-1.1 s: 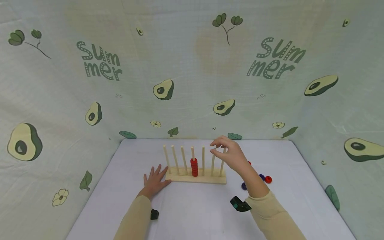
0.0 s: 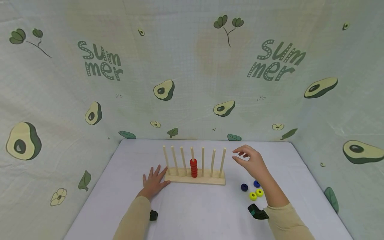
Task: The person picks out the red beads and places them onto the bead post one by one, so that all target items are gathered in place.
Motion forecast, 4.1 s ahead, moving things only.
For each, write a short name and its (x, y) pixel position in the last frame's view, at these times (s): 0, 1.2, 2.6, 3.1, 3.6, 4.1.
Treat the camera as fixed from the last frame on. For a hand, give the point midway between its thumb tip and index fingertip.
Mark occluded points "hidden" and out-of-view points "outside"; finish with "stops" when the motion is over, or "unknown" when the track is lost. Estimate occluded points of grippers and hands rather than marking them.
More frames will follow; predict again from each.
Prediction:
right hand: (235, 157) (245, 164) (250, 168) stops

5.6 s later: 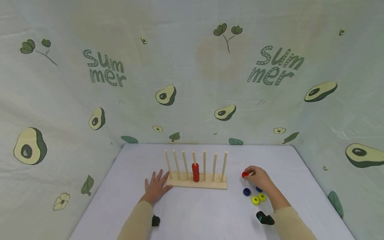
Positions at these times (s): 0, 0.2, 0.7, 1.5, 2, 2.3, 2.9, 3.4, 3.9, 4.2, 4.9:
red bead: (245, 175) (243, 175) (239, 175) (230, 175) (224, 171) (220, 168) (212, 163) (207, 157) (204, 154) (201, 152) (197, 151)
right hand: (247, 178) (245, 178) (240, 178) (232, 179) (225, 174) (221, 172) (213, 166) (207, 160) (203, 156) (200, 154) (197, 153)

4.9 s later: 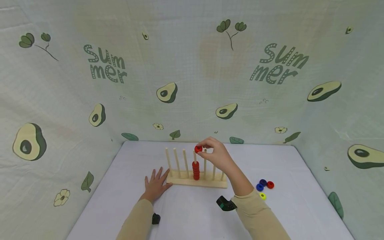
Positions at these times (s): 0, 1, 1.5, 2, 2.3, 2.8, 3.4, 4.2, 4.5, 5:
red bead: (198, 149) (196, 148) (195, 148) (195, 148) (194, 149) (194, 150) (194, 151) (196, 160) stops

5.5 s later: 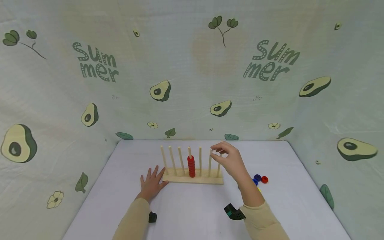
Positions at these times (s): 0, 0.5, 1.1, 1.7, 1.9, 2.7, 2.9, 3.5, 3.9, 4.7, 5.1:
right hand: (212, 153) (226, 156) (241, 161) (254, 166) (257, 167) (268, 176) (270, 177) (272, 180) (270, 181) stops

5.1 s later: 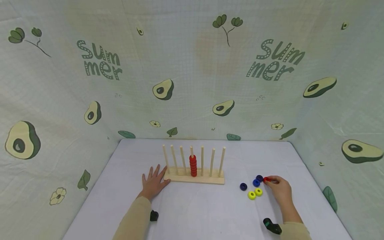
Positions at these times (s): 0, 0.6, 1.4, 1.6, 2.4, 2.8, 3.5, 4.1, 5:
red bead: (267, 179) (263, 176) (237, 170) (228, 168) (210, 156) (205, 151) (199, 148) (196, 145) (193, 145)
right hand: (272, 183) (267, 179) (239, 172) (231, 170) (211, 157) (206, 153) (199, 149) (197, 147) (194, 146)

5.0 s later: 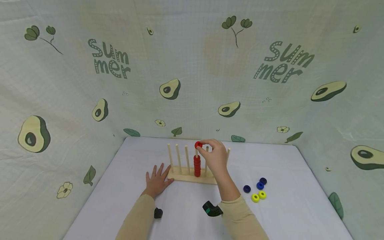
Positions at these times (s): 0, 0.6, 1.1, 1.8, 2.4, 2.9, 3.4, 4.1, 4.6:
red bead: (199, 145) (197, 145) (196, 146) (196, 148) (196, 148) (197, 155) stops
right hand: (200, 146) (198, 147) (197, 148) (197, 149) (197, 149) (197, 149) (198, 151) (205, 153) (225, 153)

